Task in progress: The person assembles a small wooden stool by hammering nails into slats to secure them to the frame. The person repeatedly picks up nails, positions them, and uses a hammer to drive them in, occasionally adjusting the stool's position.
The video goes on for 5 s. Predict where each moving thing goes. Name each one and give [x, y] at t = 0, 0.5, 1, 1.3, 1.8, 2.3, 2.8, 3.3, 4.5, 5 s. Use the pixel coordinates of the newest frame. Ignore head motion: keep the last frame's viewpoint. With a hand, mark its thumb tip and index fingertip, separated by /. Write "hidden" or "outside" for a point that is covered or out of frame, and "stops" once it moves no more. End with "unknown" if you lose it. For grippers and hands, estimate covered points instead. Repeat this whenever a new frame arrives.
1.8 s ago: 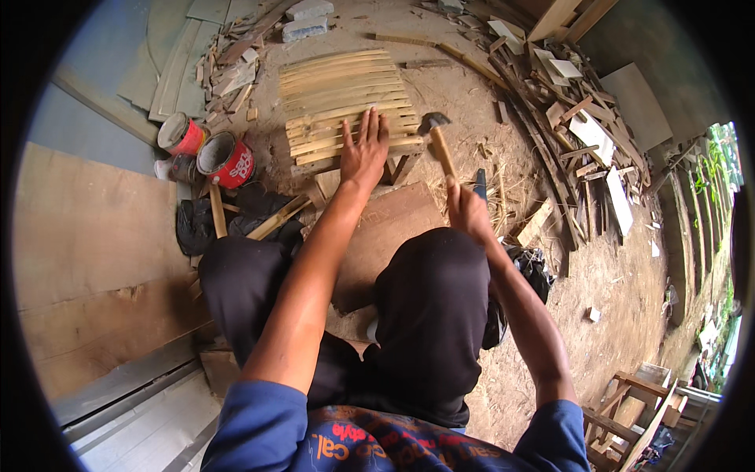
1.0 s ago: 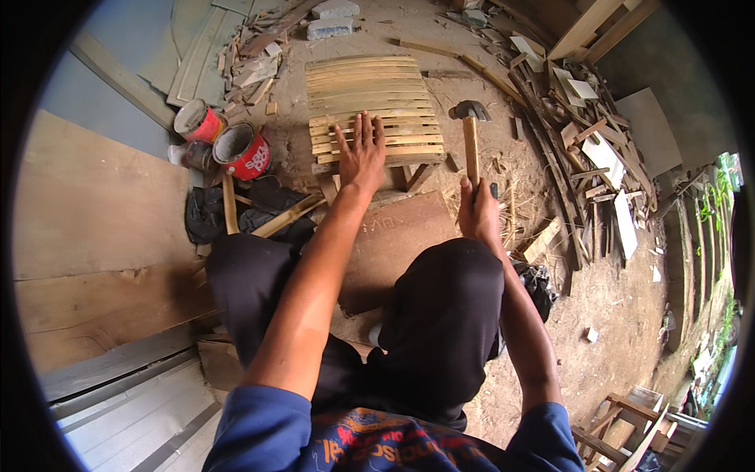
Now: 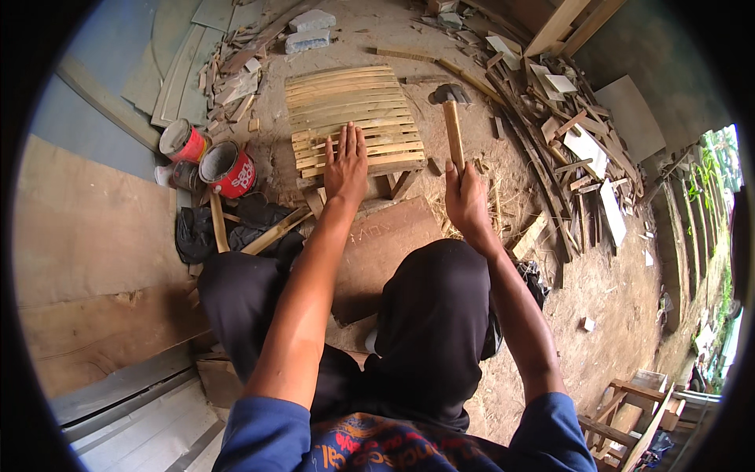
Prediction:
claw hammer with wooden handle: [454, 132] [462, 106] [463, 107] [432, 130] [429, 130] [429, 119] [431, 113] [433, 105] [444, 107] [429, 98]
right hand: [449, 166]/[455, 181] [454, 137]/[457, 157] [453, 138]/[454, 153] [435, 154]/[444, 169] [431, 156]/[441, 168] [433, 146]/[441, 159] [432, 137]/[439, 153] [432, 130]/[439, 147] [440, 128]/[449, 144] [426, 119]/[437, 134]

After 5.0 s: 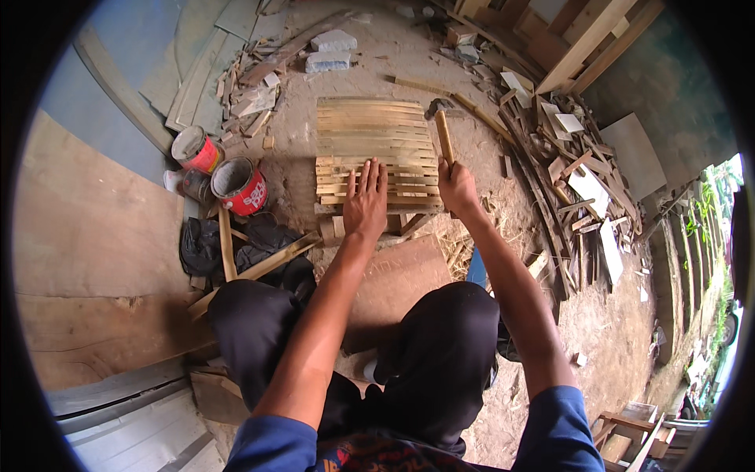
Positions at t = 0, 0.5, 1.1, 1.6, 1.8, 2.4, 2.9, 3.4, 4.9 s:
claw hammer with wooden handle: [445, 137] [439, 145] [444, 122] [439, 113] [435, 130] [445, 119] [436, 111] [431, 120] [487, 296]
right hand: [440, 159]/[449, 174] [441, 161]/[446, 176] [441, 136]/[446, 157] [436, 128]/[442, 149] [434, 141]/[438, 163] [440, 143]/[446, 158] [432, 126]/[437, 145] [429, 137]/[438, 150] [482, 300]/[473, 313]

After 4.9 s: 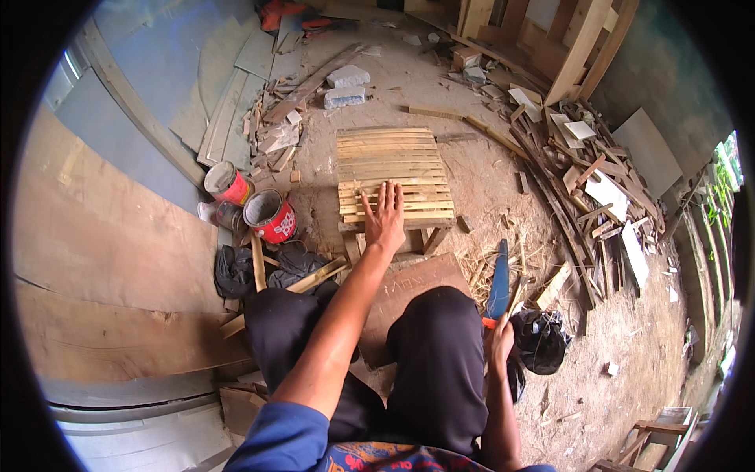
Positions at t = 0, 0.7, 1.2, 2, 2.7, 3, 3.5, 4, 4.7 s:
claw hammer with wooden handle: [510, 309] [535, 350] hidden hidden hidden hidden hidden hidden hidden
small wooden stool with slatted top: [393, 184] [364, 177] [346, 176] [344, 178] [361, 186] [361, 190] [364, 187] [397, 197] [400, 196]
left hand: [392, 227]/[397, 184] [334, 157]/[355, 125] [302, 158]/[314, 126] [296, 173]/[290, 148] [309, 187]/[300, 175] [311, 190]/[300, 176] [316, 203]/[306, 192] [349, 192]/[327, 186] [292, 303]/[279, 285]
right hand: [505, 313]/[498, 327] [527, 358]/[537, 357] [446, 228]/[457, 215] [404, 253]/[429, 236] [416, 236]/[424, 224] [413, 240]/[420, 227] [423, 223]/[427, 211] [461, 199]/[462, 198] [444, 253]/[457, 243]

